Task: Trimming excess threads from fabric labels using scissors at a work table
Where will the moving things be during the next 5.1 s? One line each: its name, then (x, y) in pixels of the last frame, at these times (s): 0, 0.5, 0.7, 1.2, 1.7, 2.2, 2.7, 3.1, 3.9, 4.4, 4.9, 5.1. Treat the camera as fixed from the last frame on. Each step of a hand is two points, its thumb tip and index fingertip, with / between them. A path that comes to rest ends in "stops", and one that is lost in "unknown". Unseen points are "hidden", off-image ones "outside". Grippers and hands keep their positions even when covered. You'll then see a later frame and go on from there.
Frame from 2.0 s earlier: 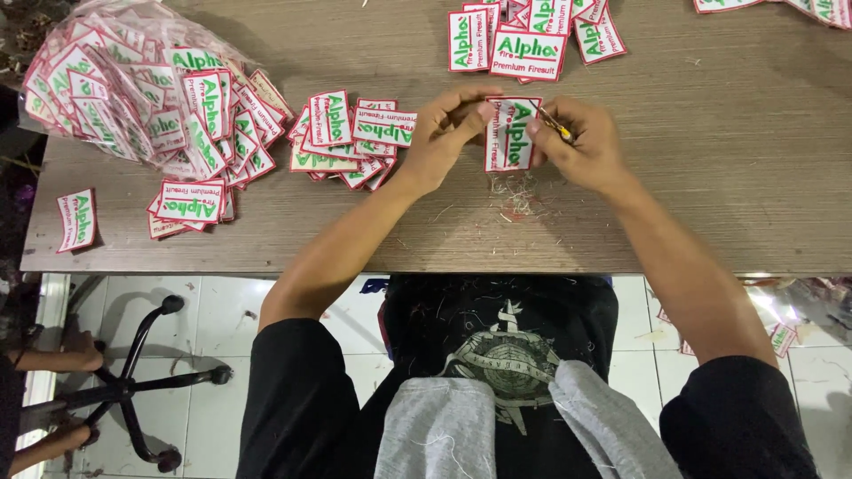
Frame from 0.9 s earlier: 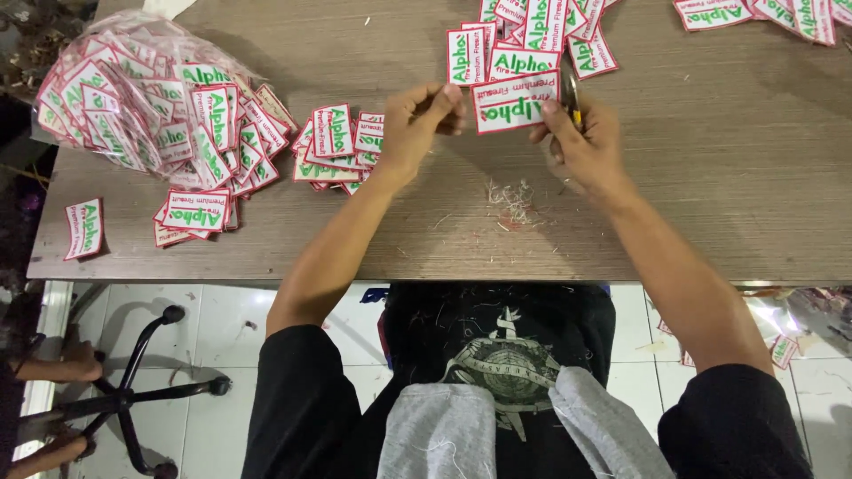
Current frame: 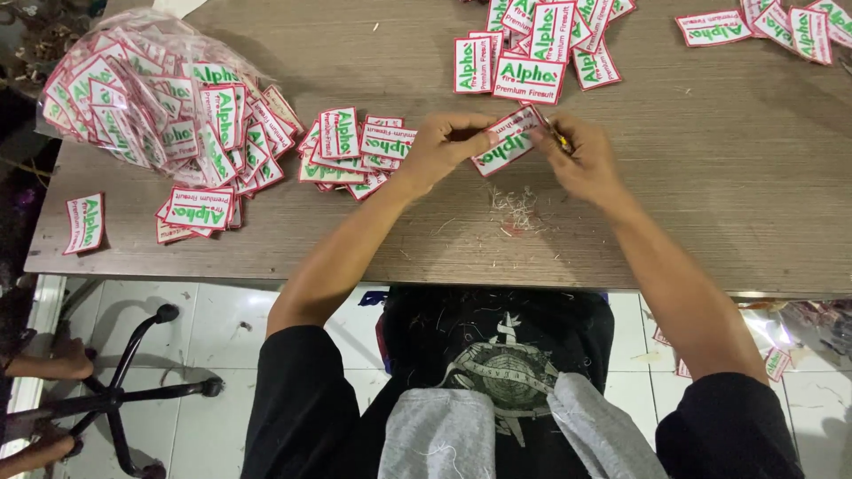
red-bordered Alpha fabric label: (507, 140) (514, 134) (521, 128) (523, 128) (515, 119) (520, 133) (516, 148) (522, 139) (548, 207) (538, 218) (527, 229) (524, 230)
yellow-handled thread snips: (556, 136) (556, 134) (560, 134) (555, 139) (536, 130) (570, 126) (556, 139) (564, 138) (573, 227) (563, 232) (554, 233) (552, 233)
left hand: (498, 139)/(502, 126) (500, 139)/(507, 122) (502, 152)/(507, 132) (502, 134)/(505, 132) (499, 128)/(502, 126) (497, 140)/(502, 142) (505, 161)/(504, 134) (488, 139)/(483, 150) (498, 198)/(501, 189) (497, 206)/(489, 186) (487, 207)/(492, 200) (485, 210)/(490, 203)
right hand: (538, 132)/(540, 143) (521, 139)/(533, 149) (527, 137)/(533, 150) (533, 133)/(543, 143) (518, 137)/(550, 136) (530, 128)/(557, 114) (520, 141)/(518, 145) (523, 133)/(540, 152) (544, 238)/(588, 216) (541, 229)/(571, 213) (531, 232)/(561, 216) (529, 231)/(558, 217)

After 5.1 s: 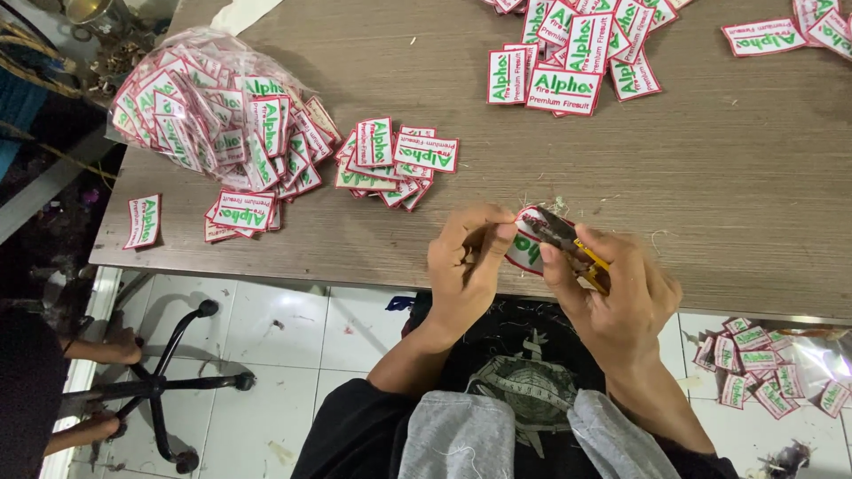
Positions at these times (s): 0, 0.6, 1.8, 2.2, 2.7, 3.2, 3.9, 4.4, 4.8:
red-bordered Alpha fabric label: (546, 242) (550, 245) (533, 255) (543, 237) (563, 216) (561, 199) (568, 224) (558, 244) (554, 239)
yellow-handled thread snips: (575, 246) (561, 246) (592, 254) (566, 253) (531, 269) (531, 243) (605, 256) (610, 250) (597, 267)
left hand: (508, 221)/(513, 214) (504, 221)/(513, 218) (527, 223)/(532, 218) (519, 229)/(527, 228) (505, 214)/(515, 216) (511, 224)/(518, 220) (503, 229)/(509, 228) (545, 238)/(544, 221) (519, 231)/(537, 223)
right hand: (552, 243)/(582, 230) (549, 247)/(573, 242) (555, 249)/(564, 251) (556, 233)/(573, 241) (551, 260)/(510, 287) (548, 235)/(529, 286) (556, 240)/(590, 206) (575, 228)/(573, 243) (560, 232)/(568, 238)

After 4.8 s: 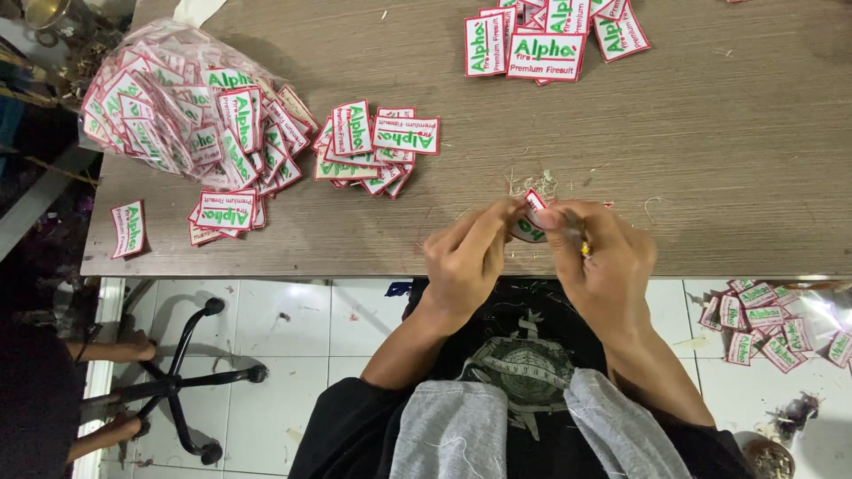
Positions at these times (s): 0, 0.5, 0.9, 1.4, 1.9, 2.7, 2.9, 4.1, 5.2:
red-bordered Alpha fabric label: (538, 218) (545, 220) (543, 201) (538, 239) (546, 233) (538, 250) (539, 257) (548, 262) (546, 210)
yellow-handled thread snips: (584, 243) (568, 236) (545, 233) (595, 251) (598, 242) (575, 246) (579, 250) (608, 255) (562, 234)
left hand: (500, 213)/(517, 203) (497, 207)/(507, 208) (496, 225)/(500, 219) (465, 214)/(506, 201) (516, 226)/(522, 218) (505, 235)/(504, 188) (506, 233)/(505, 189) (505, 239)/(517, 238) (502, 213)/(507, 209)
right hand: (543, 209)/(552, 216) (541, 252)/(570, 223) (533, 233)/(550, 229) (546, 232)/(562, 224) (562, 224)/(566, 230) (542, 255)/(581, 236) (551, 256)/(592, 247) (563, 246)/(571, 263) (536, 234)/(569, 225)

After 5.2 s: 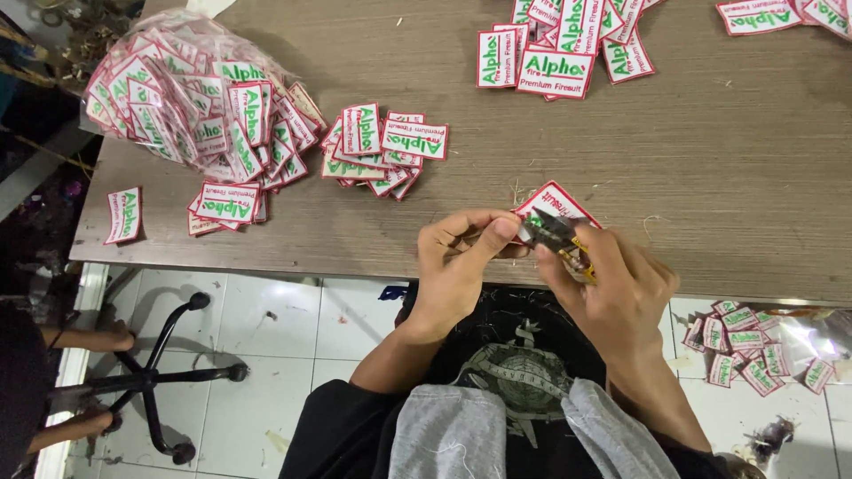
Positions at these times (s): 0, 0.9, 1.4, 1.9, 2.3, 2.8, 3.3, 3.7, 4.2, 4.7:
red-bordered Alpha fabric label: (555, 221) (558, 229) (555, 259) (551, 274) (540, 261) (547, 248) (557, 241) (565, 216) (584, 212) (565, 216)
yellow-handled thread snips: (568, 245) (564, 255) (610, 247) (595, 288) (576, 260) (557, 255) (558, 249) (625, 241) (596, 273) (555, 252)
left hand: (513, 221)/(516, 217) (521, 239)/(523, 233) (514, 242)/(527, 244) (520, 258)/(526, 254) (523, 233)/(526, 231) (506, 229)/(506, 240) (515, 231)/(519, 242) (539, 262)/(547, 261) (517, 231)/(520, 229) (489, 224)/(493, 227)
right hand: (544, 243)/(576, 237) (539, 250)/(567, 248) (567, 241)/(588, 232) (562, 263)/(574, 257) (554, 246)/(578, 244) (541, 255)/(574, 275) (546, 249)/(567, 261) (577, 232)/(583, 236) (551, 242)/(583, 252) (542, 270)/(571, 246)

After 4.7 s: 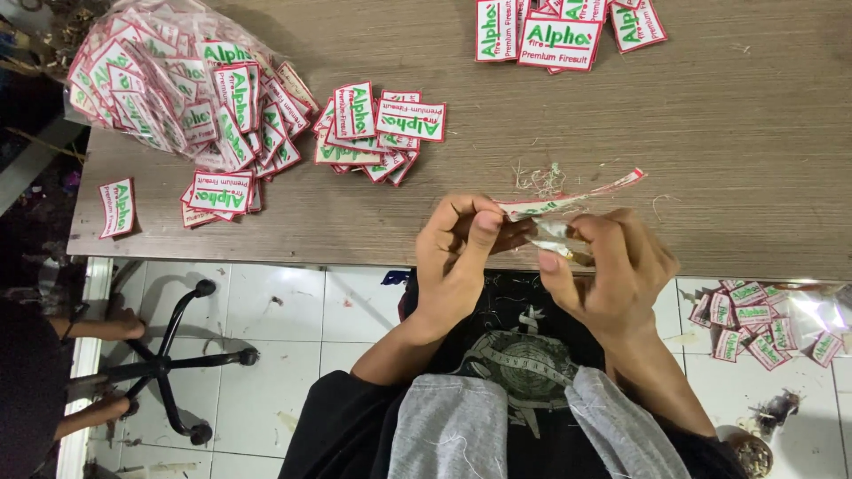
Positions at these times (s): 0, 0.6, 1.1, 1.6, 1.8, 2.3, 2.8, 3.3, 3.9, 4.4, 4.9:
red-bordered Alpha fabric label: (570, 200) (585, 221) (567, 217) (520, 183) (529, 187) (518, 181) (531, 184) (538, 187) (543, 206) (539, 215) (513, 209)
yellow-handled thread snips: (559, 238) (670, 227) (641, 221) (583, 222) (577, 223) (575, 233) (551, 241) (544, 242) (604, 255) (642, 226) (608, 215)
left hand: (488, 211)/(493, 214) (498, 223)/(506, 231) (461, 198)/(444, 149) (496, 191)/(511, 177) (489, 187)/(519, 178) (481, 192)/(509, 180) (475, 208)/(501, 213) (480, 209)/(508, 213) (499, 209)/(530, 210) (516, 257)/(532, 213) (507, 209)/(523, 202)
right hand: (544, 258)/(576, 231) (601, 224)/(622, 190) (593, 194)/(601, 240) (555, 219)/(596, 204) (547, 220)/(583, 210) (557, 233)/(582, 221) (530, 238)/(557, 230) (525, 241)/(548, 233) (555, 223)/(574, 215) (580, 201)/(583, 227) (579, 214)/(613, 197)

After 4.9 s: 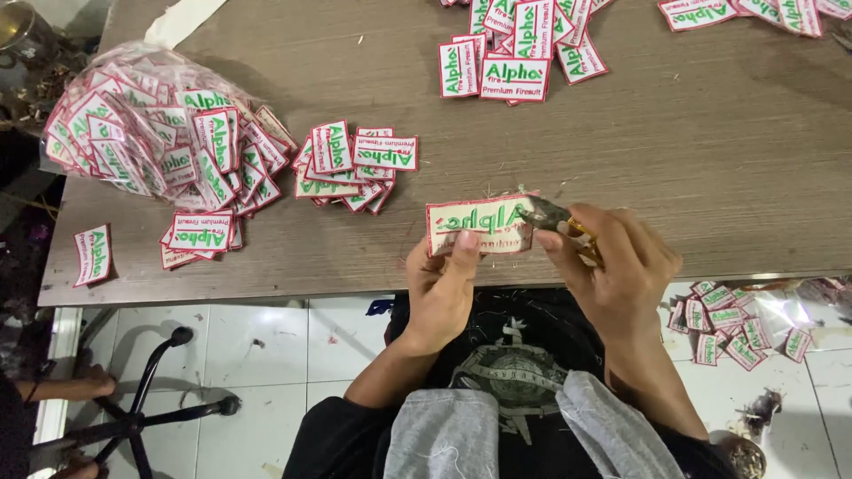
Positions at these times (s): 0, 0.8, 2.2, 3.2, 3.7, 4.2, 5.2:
red-bordered Alpha fabric label: (482, 226) (488, 233) (478, 231) (491, 238) (467, 230) (462, 241) (484, 251)
yellow-handled thread snips: (566, 226) (550, 251) (582, 260) (592, 247) (557, 256) (548, 260) (568, 249)
left hand: (476, 227)/(490, 219) (499, 240)/(498, 234) (486, 235)/(481, 243) (490, 241)/(492, 227) (469, 240)/(457, 226) (476, 245)/(443, 252) (492, 259)/(468, 248)
right hand: (541, 227)/(569, 210) (525, 250)/(553, 240) (554, 292)/(556, 231) (547, 236)/(553, 234) (540, 259)/(560, 254) (529, 261)/(551, 262) (556, 249)/(567, 259)

